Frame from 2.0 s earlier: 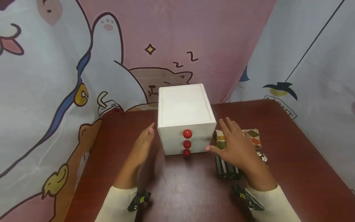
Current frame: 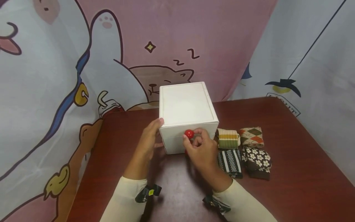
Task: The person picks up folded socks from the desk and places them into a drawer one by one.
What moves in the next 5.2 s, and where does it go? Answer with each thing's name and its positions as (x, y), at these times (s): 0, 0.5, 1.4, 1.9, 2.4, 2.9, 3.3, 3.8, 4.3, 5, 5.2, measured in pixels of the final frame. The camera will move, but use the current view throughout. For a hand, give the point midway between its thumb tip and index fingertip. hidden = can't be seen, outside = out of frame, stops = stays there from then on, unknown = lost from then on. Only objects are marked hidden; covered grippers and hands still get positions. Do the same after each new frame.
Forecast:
white drawer with red knob: (189, 131) (190, 141) (192, 155) stops
dark floral folded socks: (257, 162) (257, 162) (257, 162) (257, 162) (257, 162) (257, 162) (257, 162) (260, 161) (261, 161) (275, 157) (282, 153)
right hand: (192, 135) (194, 149) (195, 164) (197, 169) (238, 166) (267, 147) (268, 149) (264, 152) (263, 154) (273, 147) (275, 140)

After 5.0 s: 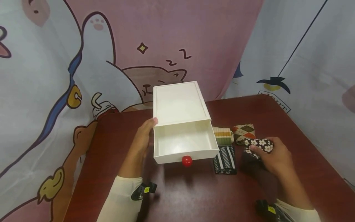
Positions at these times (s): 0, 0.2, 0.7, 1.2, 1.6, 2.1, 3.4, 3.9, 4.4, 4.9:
dark floral folded socks: (257, 148) (259, 142) (245, 131) (222, 121) (205, 125) (191, 130) (167, 142) stops
right hand: (264, 143) (266, 136) (253, 123) (230, 110) (212, 117) (196, 123) (178, 141) (176, 142) (186, 132) (209, 123)

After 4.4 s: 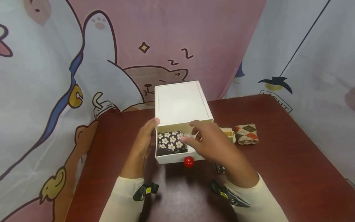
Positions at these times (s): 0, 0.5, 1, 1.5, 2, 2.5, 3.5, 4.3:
black and white striped folded socks: (221, 168) (221, 168) (221, 168) (221, 168) (230, 160) (229, 160) (228, 162) (236, 156)
right hand: (188, 132) (212, 123) (237, 129) (236, 147) (233, 151) (231, 153) (229, 158) (236, 149)

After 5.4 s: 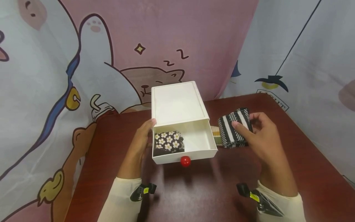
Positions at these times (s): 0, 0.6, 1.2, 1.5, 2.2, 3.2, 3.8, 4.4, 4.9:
white drawer with red knob: (185, 154) (185, 154) (185, 154) (185, 154) (185, 154) (185, 154) (185, 154) (185, 154) (184, 147)
black and white striped folded socks: (235, 128) (212, 124) (198, 131) (195, 133) (191, 135) (195, 134) stops
right hand: (245, 121) (220, 116) (206, 126) (203, 129) (200, 131) (189, 148) (186, 148) (189, 165) (189, 156)

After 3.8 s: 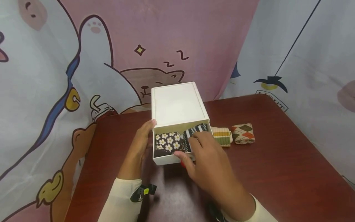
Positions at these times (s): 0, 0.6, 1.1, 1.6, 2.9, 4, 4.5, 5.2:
white drawer with red knob: (185, 155) (185, 155) (184, 148) (182, 139) (181, 130) stops
white drawer with red knob: hidden hidden hidden hidden (177, 141) (181, 141) (182, 143) (183, 151)
right hand: (186, 149) (190, 166) (190, 157) (187, 147) (184, 133) (185, 144) (187, 150) (188, 161)

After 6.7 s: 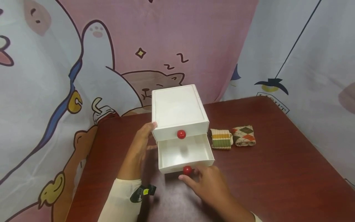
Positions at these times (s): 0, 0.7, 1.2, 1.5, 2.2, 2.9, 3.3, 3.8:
cream, orange and green striped folded socks: (221, 139) (221, 139) (221, 139) (221, 139) (218, 139) (218, 139) (218, 141) (218, 145)
right hand: (190, 178) (218, 147) (229, 134) (228, 133) (223, 132) (223, 135) (222, 139) (222, 145)

